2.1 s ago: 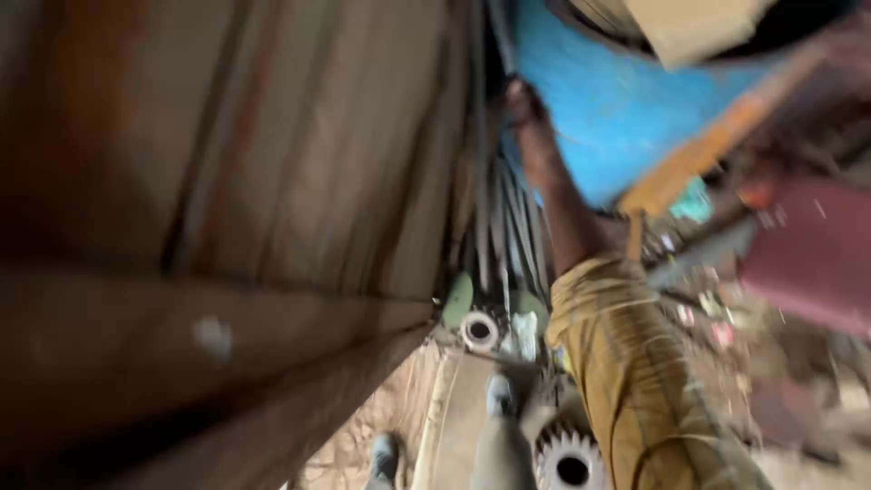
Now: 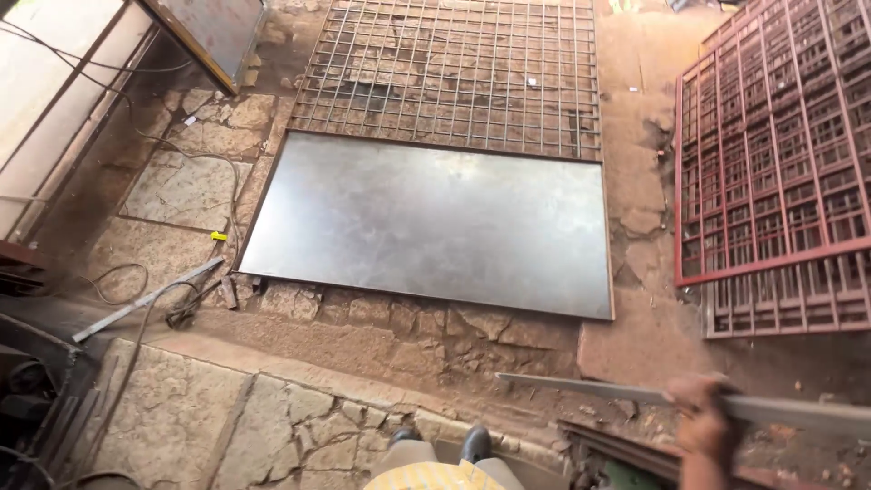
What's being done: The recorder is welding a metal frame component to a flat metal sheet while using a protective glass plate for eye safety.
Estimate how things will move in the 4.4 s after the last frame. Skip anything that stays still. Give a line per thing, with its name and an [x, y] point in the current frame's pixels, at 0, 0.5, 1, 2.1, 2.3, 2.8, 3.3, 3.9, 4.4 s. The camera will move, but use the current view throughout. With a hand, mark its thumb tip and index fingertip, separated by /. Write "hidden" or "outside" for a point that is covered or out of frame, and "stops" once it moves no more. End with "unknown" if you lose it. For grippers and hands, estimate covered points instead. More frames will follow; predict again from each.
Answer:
long square metal tube: [687, 400] [652, 306] [703, 234] [732, 217] [747, 215] [758, 216] [781, 161] [746, 187] [759, 202]
right hand: [711, 385]/[701, 412] [659, 283]/[652, 303] [730, 216]/[738, 238] [744, 203]/[744, 211] [760, 200]/[757, 216] [767, 201]/[765, 217] [811, 128]/[804, 153] [761, 157]/[758, 176] [779, 174]/[777, 196]

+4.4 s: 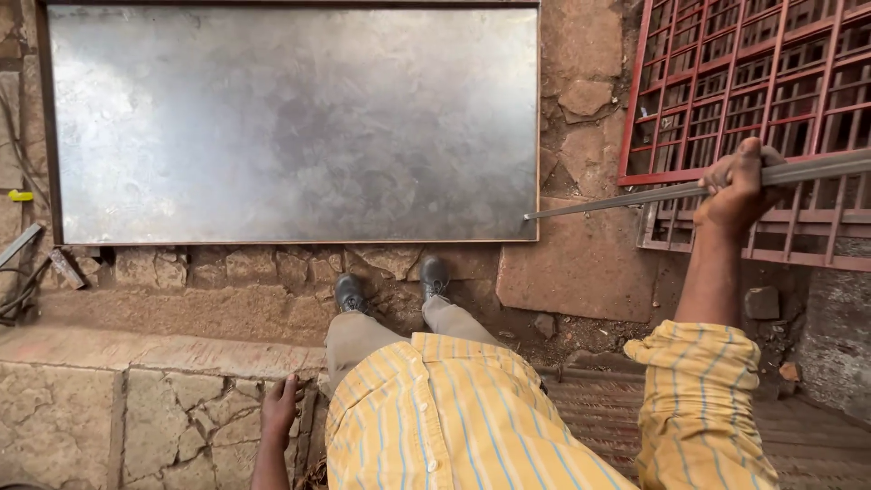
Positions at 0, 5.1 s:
long square metal tube: [708, 186] outside
left hand: [294, 375]/[295, 377] outside
right hand: [754, 138]/[741, 174] outside

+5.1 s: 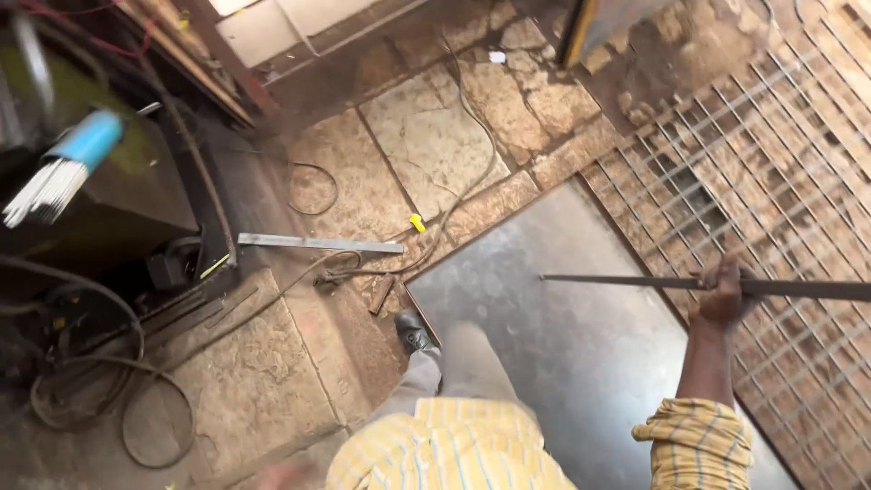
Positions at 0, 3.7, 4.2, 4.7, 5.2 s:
long square metal tube: [708, 284] [792, 125] [810, 109] stops
right hand: [728, 251]/[720, 280] [828, 110]/[819, 112] [840, 87]/[832, 92] [838, 102]/[824, 107] [848, 91]/[845, 98]

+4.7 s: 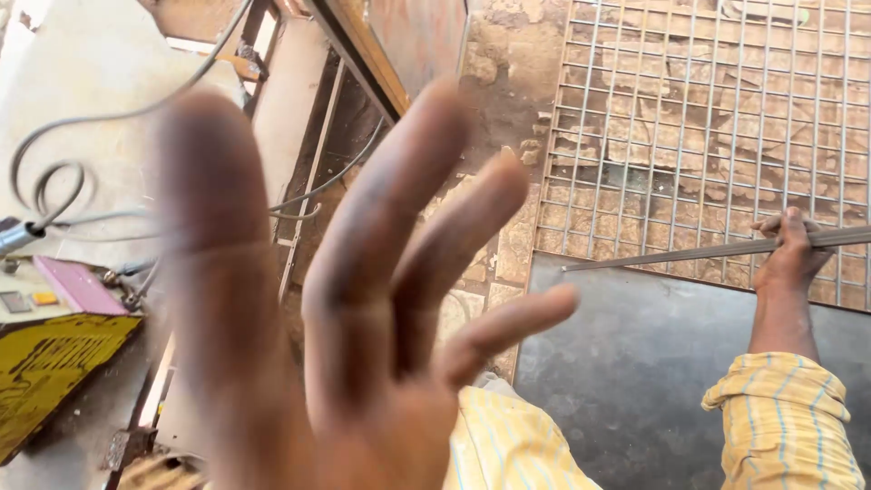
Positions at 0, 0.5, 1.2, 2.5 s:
long square metal tube: [776, 245] [783, 248] [733, 271] [759, 276]
right hand: [790, 215]/[784, 230] [796, 211]/[797, 216] [727, 241]/[718, 250] [753, 247]/[731, 263]

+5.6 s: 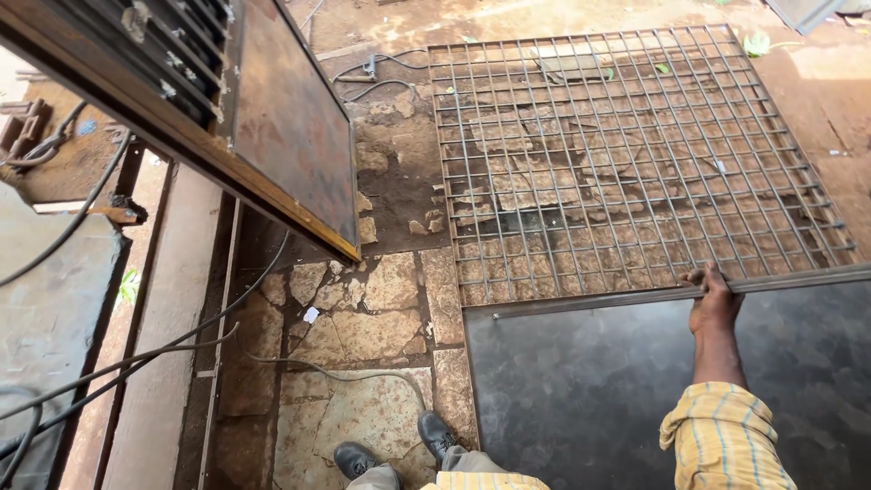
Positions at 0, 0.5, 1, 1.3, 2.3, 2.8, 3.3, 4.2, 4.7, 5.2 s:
long square metal tube: [701, 290] [692, 284] [674, 273] [672, 281] hidden hidden hidden hidden hidden hidden
right hand: [711, 261]/[710, 271] [705, 251]/[704, 265] [693, 238]/[696, 249] [693, 249]/[690, 262] [416, 410]/[421, 409] [159, 428]/[166, 424] outside outside unknown

